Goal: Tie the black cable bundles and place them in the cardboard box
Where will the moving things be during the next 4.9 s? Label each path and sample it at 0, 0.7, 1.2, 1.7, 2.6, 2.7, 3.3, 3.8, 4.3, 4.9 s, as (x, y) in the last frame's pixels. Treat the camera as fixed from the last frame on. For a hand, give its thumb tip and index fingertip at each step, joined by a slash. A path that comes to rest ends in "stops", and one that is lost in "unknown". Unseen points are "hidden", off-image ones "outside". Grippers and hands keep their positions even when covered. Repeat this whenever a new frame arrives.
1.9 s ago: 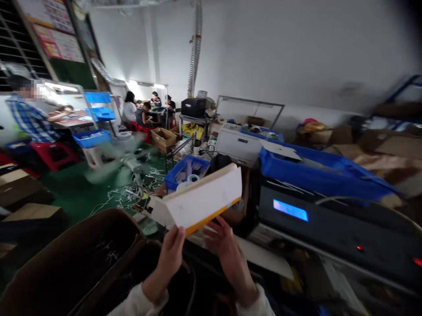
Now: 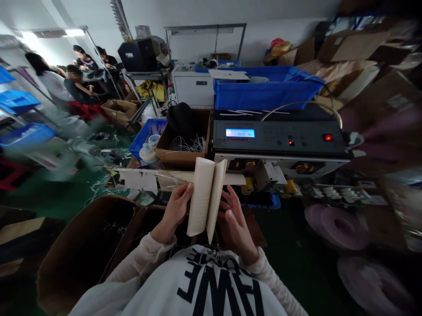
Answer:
white and yellow notebook: (208, 198) (213, 199) (203, 196) (200, 196) (201, 192) (201, 193) (198, 195) (197, 195) (197, 195) (209, 199)
left hand: (195, 184)/(199, 191) (191, 185)/(194, 187) (166, 181)/(167, 181) (166, 181)/(166, 181) (166, 182)/(167, 183) (167, 182)/(168, 182) (165, 181)/(169, 181) (164, 182)/(166, 183) (168, 182)/(172, 183) (192, 189)/(194, 188)
right hand: (228, 208)/(230, 187) (231, 213)/(238, 197) (242, 205)/(244, 193) (236, 204)/(245, 188) (236, 202)/(234, 192) (236, 201)/(233, 192) (233, 202)/(231, 193) (232, 202)/(230, 193) (231, 203)/(228, 194) (233, 206)/(227, 195)

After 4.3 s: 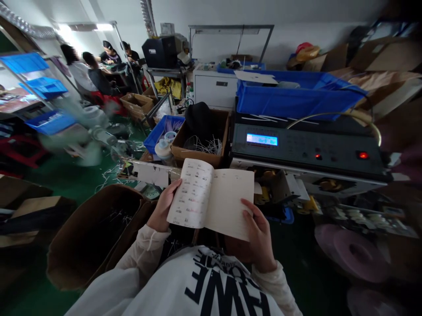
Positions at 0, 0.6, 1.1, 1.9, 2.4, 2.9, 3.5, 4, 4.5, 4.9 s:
white and yellow notebook: (210, 198) (223, 204) (212, 198) (208, 197) (204, 196) (206, 196) (213, 197) stops
left hand: (182, 181)/(185, 182) (208, 192)/(209, 191) (188, 180)/(187, 179) (173, 177)/(178, 176) (169, 177)/(173, 175) (172, 180)/(176, 179) (176, 179)/(180, 180) stops
right hand: (245, 211)/(242, 202) (248, 215)/(241, 203) (246, 213)/(246, 204) (246, 215)/(247, 202) (242, 216)/(244, 203) (244, 216)/(249, 202) (251, 217)/(254, 203) stops

